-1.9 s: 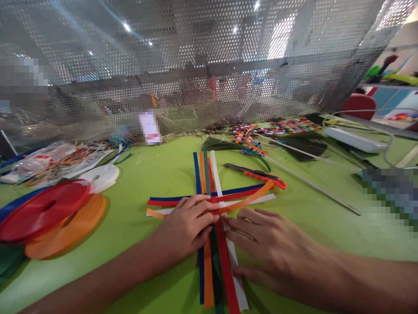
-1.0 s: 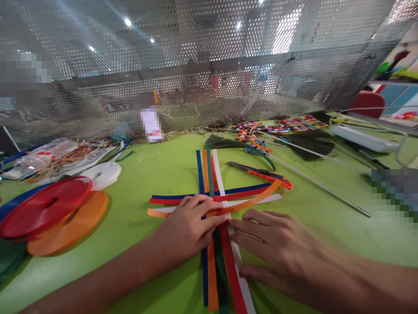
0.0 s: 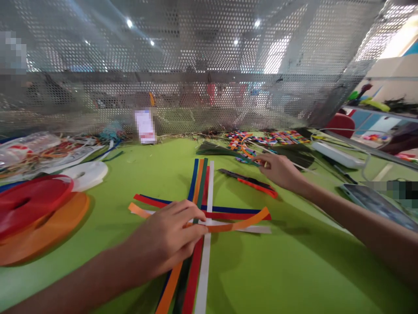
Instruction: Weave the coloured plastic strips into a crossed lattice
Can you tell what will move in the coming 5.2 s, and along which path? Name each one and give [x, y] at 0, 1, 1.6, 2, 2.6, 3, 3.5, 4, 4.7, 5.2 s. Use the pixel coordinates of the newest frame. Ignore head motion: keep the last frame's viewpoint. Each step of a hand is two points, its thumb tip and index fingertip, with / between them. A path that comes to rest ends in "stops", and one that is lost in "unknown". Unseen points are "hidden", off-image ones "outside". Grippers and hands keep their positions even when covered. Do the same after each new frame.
dark green plastic strip: [256, 162] [309, 189] [263, 204] [275, 205] [271, 203] [276, 206] [282, 207] [277, 203] [264, 193] [279, 211]
lattice of coloured plastic strips: [197, 218] [197, 221] [206, 229] stops
left hand: [195, 233]/[208, 236] [204, 244]/[214, 230] [210, 256]/[221, 247] [209, 252]/[222, 246] [213, 251]/[224, 244] [212, 251]/[224, 246] stops
right hand: [262, 166]/[252, 163] [272, 150]/[277, 150] [236, 206]/[237, 206] [239, 206]/[234, 208] [238, 211]/[234, 213] [240, 208]/[229, 212] [233, 204]/[225, 212] [232, 208]/[223, 211] [229, 205]/[227, 207] [232, 211]/[215, 215]

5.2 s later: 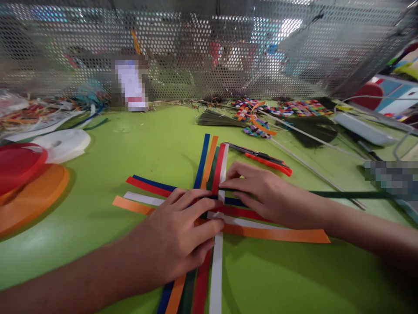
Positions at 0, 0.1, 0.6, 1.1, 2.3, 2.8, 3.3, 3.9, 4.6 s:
dark green plastic strip: [310, 194] [316, 202] [305, 192] [297, 191] [256, 194] [240, 194] [224, 191] [221, 193] hidden
left hand: [210, 233]/[223, 228] [210, 233]/[223, 228] [209, 233]/[221, 230] [206, 232]/[223, 226] [206, 232]/[225, 224] [206, 231]/[221, 229] [206, 232]/[224, 226] [204, 233]/[223, 226] [178, 215]/[194, 204]
right hand: [236, 190]/[216, 193] [237, 188]/[218, 192] [232, 188]/[221, 193] [228, 185]/[221, 188] [240, 187]/[224, 193] [237, 195]/[221, 203] [239, 194]/[228, 199] [238, 195]/[226, 199] unknown

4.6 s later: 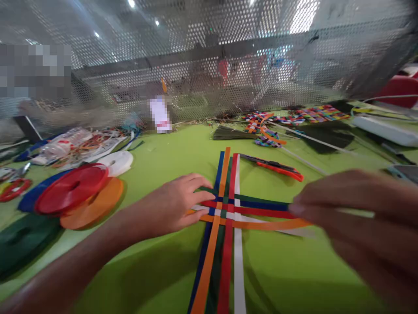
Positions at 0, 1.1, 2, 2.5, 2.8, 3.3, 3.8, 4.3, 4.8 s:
dark green plastic strip: hidden [228, 192] [227, 190] [225, 191] [224, 188] [223, 186] [222, 188] stops
lattice of coloured plastic strips: [223, 209] [223, 200] [225, 199] [223, 200] [222, 198] stops
left hand: [203, 212]/[215, 204] [208, 212]/[214, 200] [214, 207]/[216, 193] [212, 209]/[219, 195] [215, 206]/[217, 189] [214, 204]/[217, 193] [220, 217]/[219, 189] [220, 215]/[221, 193] [219, 211]/[221, 197]

